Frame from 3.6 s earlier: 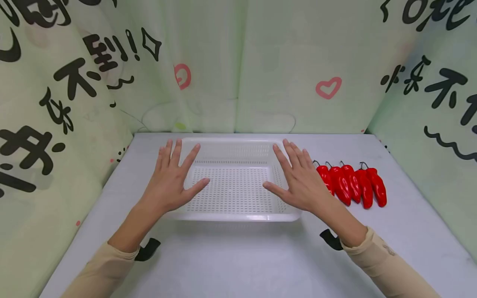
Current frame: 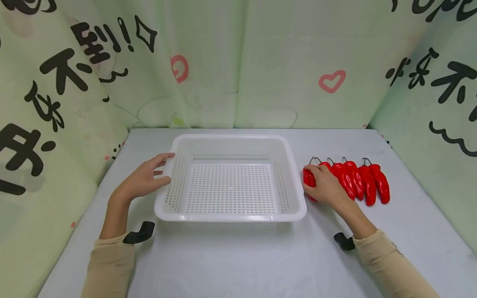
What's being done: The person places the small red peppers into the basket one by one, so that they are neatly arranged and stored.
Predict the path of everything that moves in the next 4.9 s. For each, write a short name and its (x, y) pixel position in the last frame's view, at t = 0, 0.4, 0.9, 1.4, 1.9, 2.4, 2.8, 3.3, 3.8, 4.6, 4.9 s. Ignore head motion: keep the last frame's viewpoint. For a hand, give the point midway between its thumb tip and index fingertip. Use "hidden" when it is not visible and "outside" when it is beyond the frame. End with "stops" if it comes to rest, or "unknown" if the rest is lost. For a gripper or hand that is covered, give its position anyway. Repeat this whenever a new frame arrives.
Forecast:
small red pepper: (310, 181) (312, 181) (315, 175) (314, 163) (308, 151) (294, 143) (284, 141) (271, 137) (250, 138) (221, 147) (215, 151)
right hand: (308, 177) (310, 177) (314, 171) (313, 160) (308, 148) (294, 139) (284, 137) (272, 132) (250, 132) (223, 141) (218, 145)

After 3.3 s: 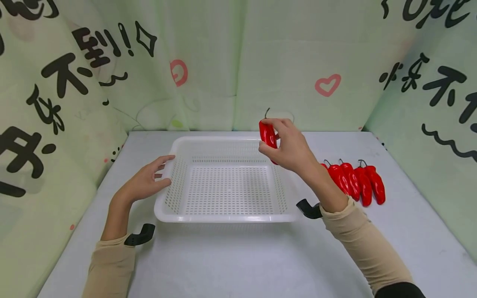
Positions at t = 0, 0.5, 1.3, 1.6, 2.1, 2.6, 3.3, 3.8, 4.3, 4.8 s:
small red pepper: (268, 139) (247, 140) (219, 149) (214, 153) (205, 160) (194, 196) stops
right hand: (269, 134) (248, 134) (221, 143) (216, 147) (207, 152) (204, 153) (205, 153) (217, 149) (230, 146) (248, 146)

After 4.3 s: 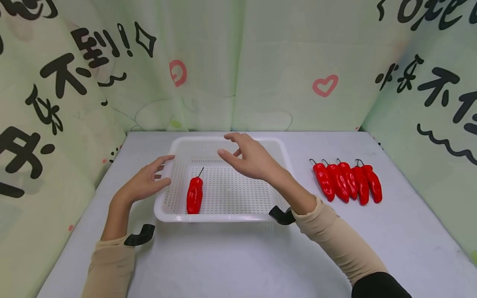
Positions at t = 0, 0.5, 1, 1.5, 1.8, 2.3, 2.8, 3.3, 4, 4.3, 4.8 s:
small red pepper: (323, 181) (323, 181) (323, 181) (323, 181) (323, 181) (323, 181) (323, 181) (323, 181) (317, 181) (313, 182) (313, 182)
right hand: (229, 146) (247, 145) (270, 144) (289, 143) (299, 146) (309, 153) (316, 160) (320, 165) (321, 171) (318, 174) (317, 173)

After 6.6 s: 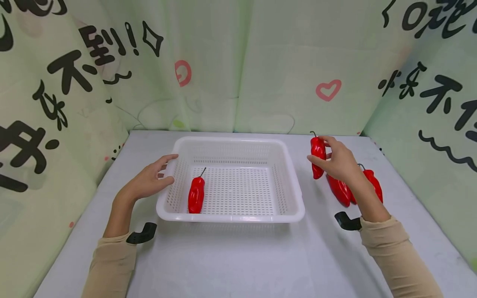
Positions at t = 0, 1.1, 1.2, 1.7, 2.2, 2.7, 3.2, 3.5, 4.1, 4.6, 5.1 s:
small red pepper: (317, 157) (295, 150) (292, 149) (277, 148) (264, 150) (249, 153) (239, 155) (232, 159) (226, 165) (218, 191) (218, 191)
right hand: (319, 149) (296, 141) (294, 140) (279, 139) (265, 142) (250, 144) (241, 146) (235, 150) (228, 156) stops

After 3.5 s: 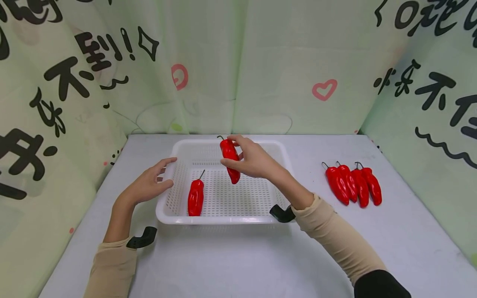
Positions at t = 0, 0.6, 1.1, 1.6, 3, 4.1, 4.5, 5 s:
small red pepper: (230, 161) (224, 167) (217, 193) stops
right hand: (233, 151) (226, 158) (223, 161) (224, 160) (265, 152) (300, 155) (312, 161) (323, 165)

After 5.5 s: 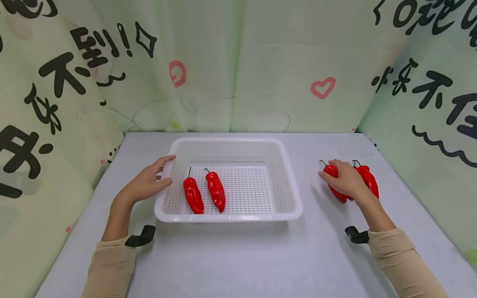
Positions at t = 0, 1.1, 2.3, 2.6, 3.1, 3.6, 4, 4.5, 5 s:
small red pepper: (335, 182) (327, 189) (318, 178) (314, 173) (306, 168) (292, 164) (280, 160) (265, 158) (253, 160)
right hand: (329, 170) (327, 178) (319, 165) (315, 160) (306, 154) (293, 150) (281, 147) (267, 145) (255, 146)

